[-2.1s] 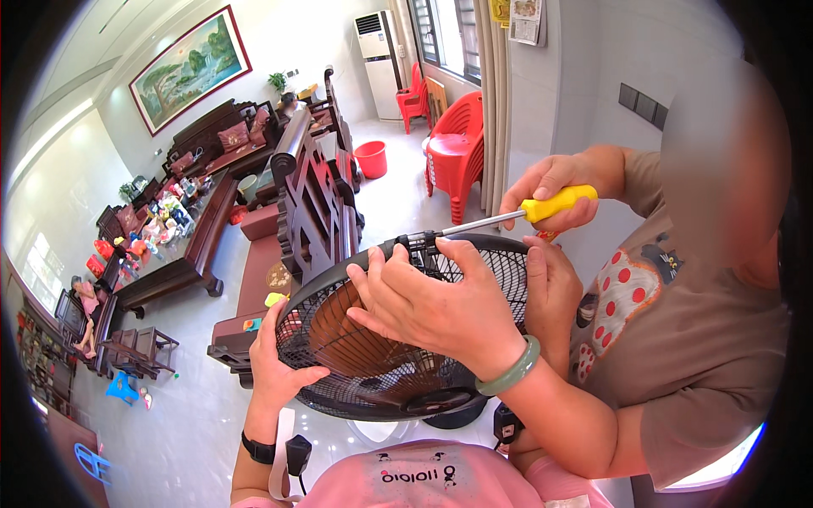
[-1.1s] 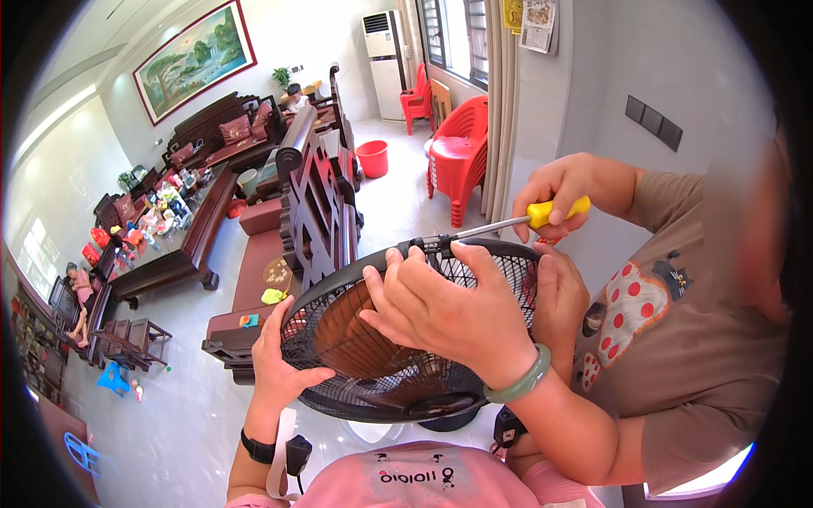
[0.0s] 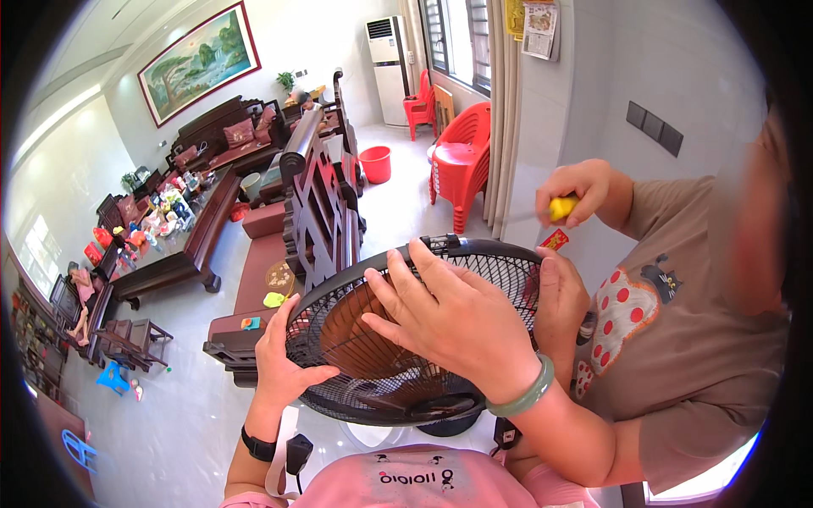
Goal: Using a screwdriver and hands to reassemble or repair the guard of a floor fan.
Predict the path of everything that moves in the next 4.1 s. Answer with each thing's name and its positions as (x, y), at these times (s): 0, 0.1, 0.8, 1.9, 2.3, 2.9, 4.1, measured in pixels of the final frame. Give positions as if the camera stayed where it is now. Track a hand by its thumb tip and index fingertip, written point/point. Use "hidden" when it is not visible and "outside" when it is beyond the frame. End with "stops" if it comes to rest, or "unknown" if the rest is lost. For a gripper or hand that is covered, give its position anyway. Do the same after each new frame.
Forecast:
black wire fan guard: (414, 333) (417, 332) (422, 333) (433, 337) (427, 340) (421, 342) (408, 343)
left hand: (345, 370)/(295, 296) (345, 371)/(295, 296) (349, 372)/(295, 296) (353, 381)/(295, 303) (349, 385)/(289, 309) (358, 381)/(303, 305) (355, 382)/(303, 307)
right hand: (419, 287)/(400, 262) (422, 286)/(403, 261) (435, 292)/(418, 266) (467, 276)/(425, 267) (468, 301)/(470, 283) (508, 292)/(504, 269) (475, 280)/(466, 294)

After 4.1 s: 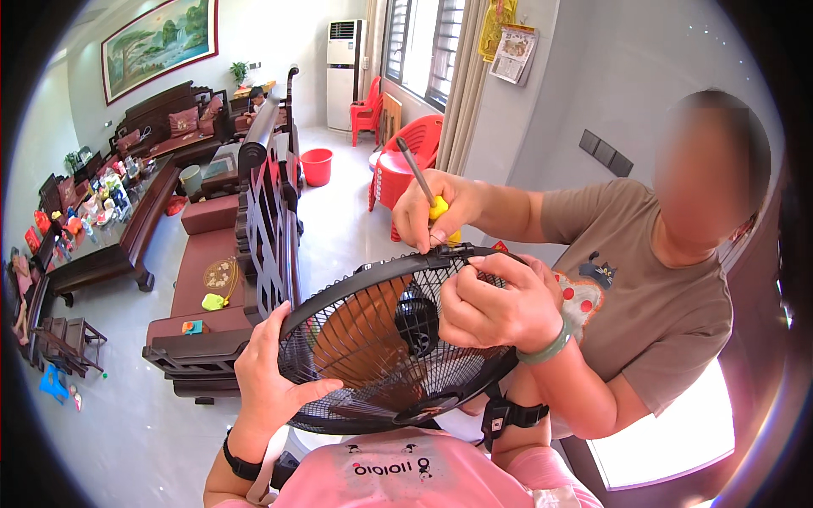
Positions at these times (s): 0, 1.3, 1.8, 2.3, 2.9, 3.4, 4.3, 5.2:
black wire fan guard: (406, 340) (399, 323) (408, 320) (404, 322) (411, 321) (410, 327) (412, 327) (415, 332)
right hand: (470, 278)/(464, 291) (504, 325)/(492, 304) (454, 242)/(451, 234) (444, 246)/(432, 238) (414, 332)/(395, 294) (411, 339)/(395, 299) (402, 338)/(384, 289) (403, 346)/(392, 298)

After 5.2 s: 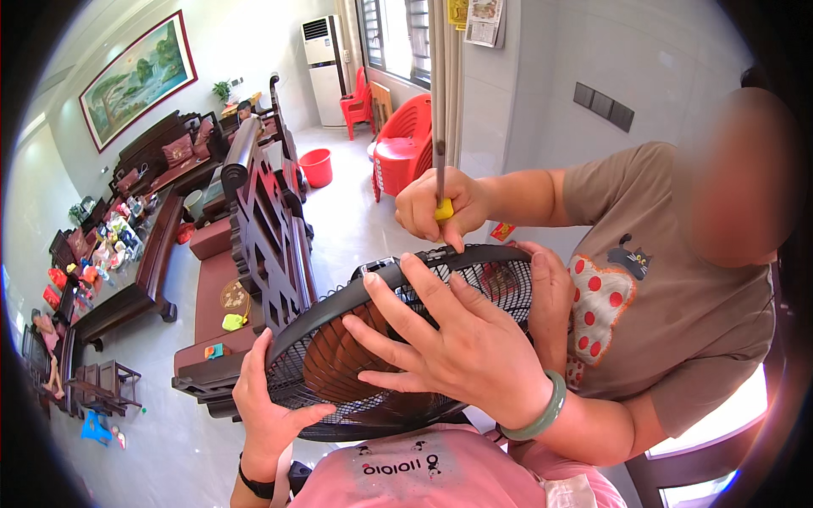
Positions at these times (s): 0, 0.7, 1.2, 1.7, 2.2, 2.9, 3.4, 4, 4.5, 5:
right hand: (382, 364)/(357, 316) (443, 287)/(410, 270) (387, 360)/(365, 310) (406, 337)/(387, 290) (449, 274)/(425, 252) (421, 295)/(406, 263) (415, 305)/(394, 274) (418, 306)/(395, 281) (449, 275)/(403, 270) (445, 281)/(414, 252)

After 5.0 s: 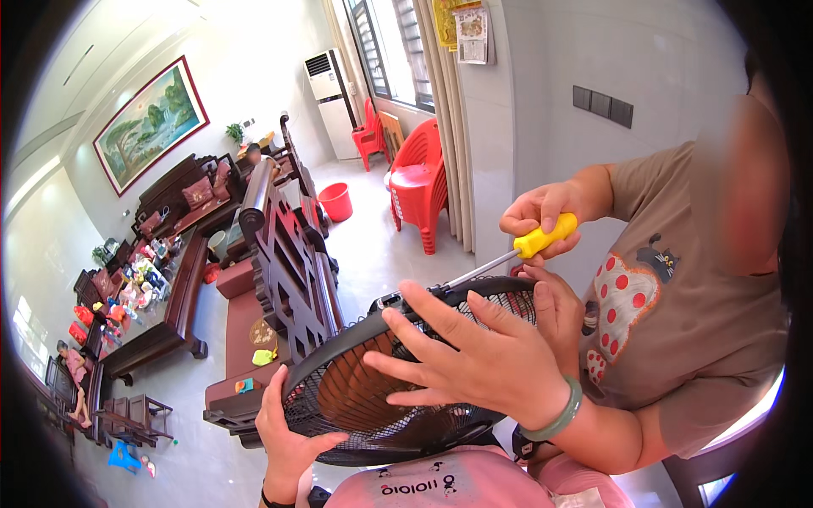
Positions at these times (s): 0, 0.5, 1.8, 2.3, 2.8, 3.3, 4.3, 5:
left hand: (352, 436)/(281, 369) (354, 436)/(284, 370) (364, 442)/(294, 377) (367, 445)/(295, 381) stops
right hand: (454, 307)/(419, 282) (485, 285)/(469, 260) (381, 367)/(373, 329) (410, 354)/(378, 322) (418, 348)/(389, 320) (424, 351)/(397, 324) (430, 328)/(415, 295) (429, 335)/(411, 303)

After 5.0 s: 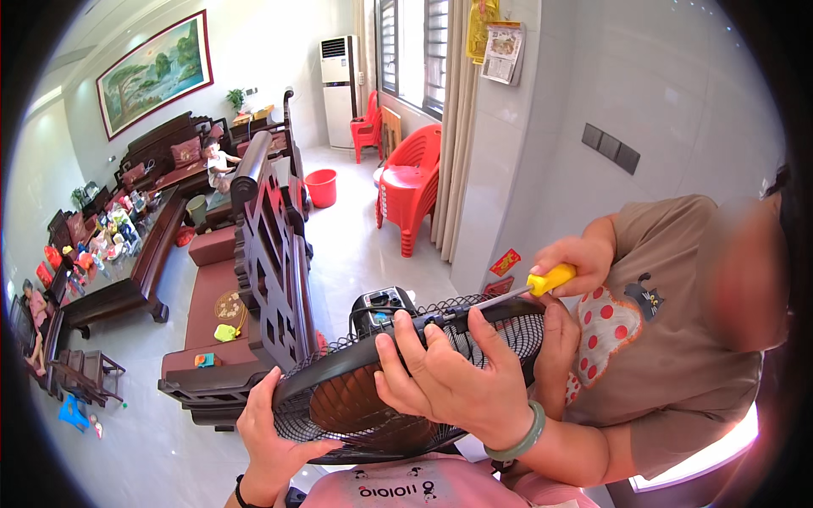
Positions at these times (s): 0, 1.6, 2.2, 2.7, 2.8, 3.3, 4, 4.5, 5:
black wire fan guard: (406, 381) (384, 373) (376, 375) (375, 382) (376, 380) (373, 381) (391, 384) (411, 377) (422, 366)
left hand: (348, 443)/(274, 374) (335, 420)/(272, 345) (340, 417)/(279, 343) (342, 420)/(278, 347) (342, 419)/(278, 346) (345, 422)/(279, 346) (396, 402)/(379, 289) (421, 384)/(433, 318) (426, 381)/(440, 298)
right hand: (430, 339)/(424, 304) (438, 328)/(427, 329) (441, 328)/(432, 339) (402, 366)/(408, 368) (402, 367)/(407, 369) (411, 362)/(412, 363) (419, 365)/(416, 364) (434, 357)/(430, 352) (501, 351)/(496, 342)

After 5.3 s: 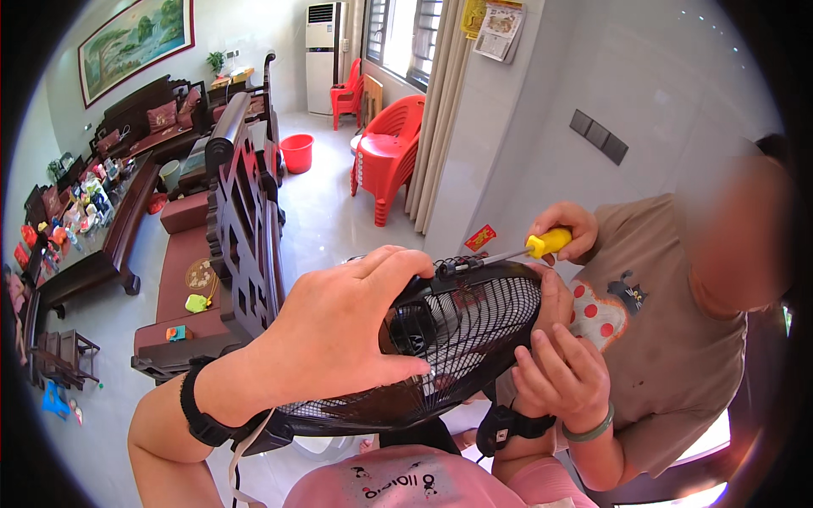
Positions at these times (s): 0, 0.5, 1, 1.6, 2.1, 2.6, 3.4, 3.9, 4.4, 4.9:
black wire fan guard: (404, 348) (398, 357) (394, 357) (401, 351) (396, 346) (398, 377) (396, 356) (401, 360) (395, 349) (402, 350)
left hand: (417, 365)/(427, 269) (416, 361)/(422, 273) (397, 343)/(404, 270) (316, 431)/(248, 366) (318, 412)/(250, 349) (334, 401)/(272, 337) (337, 410)/(272, 349) (329, 427)/(258, 361) (317, 424)/(249, 366) (323, 428)/(245, 367)
right hand: (524, 362)/(519, 351) (506, 383)/(494, 363) (411, 362)/(387, 333) (426, 343)/(400, 310) (428, 302)/(416, 269) (507, 252)/(463, 228) (554, 196)/(540, 183) (514, 246)/(503, 225) (353, 276)/(363, 285) (355, 297)/(358, 296)

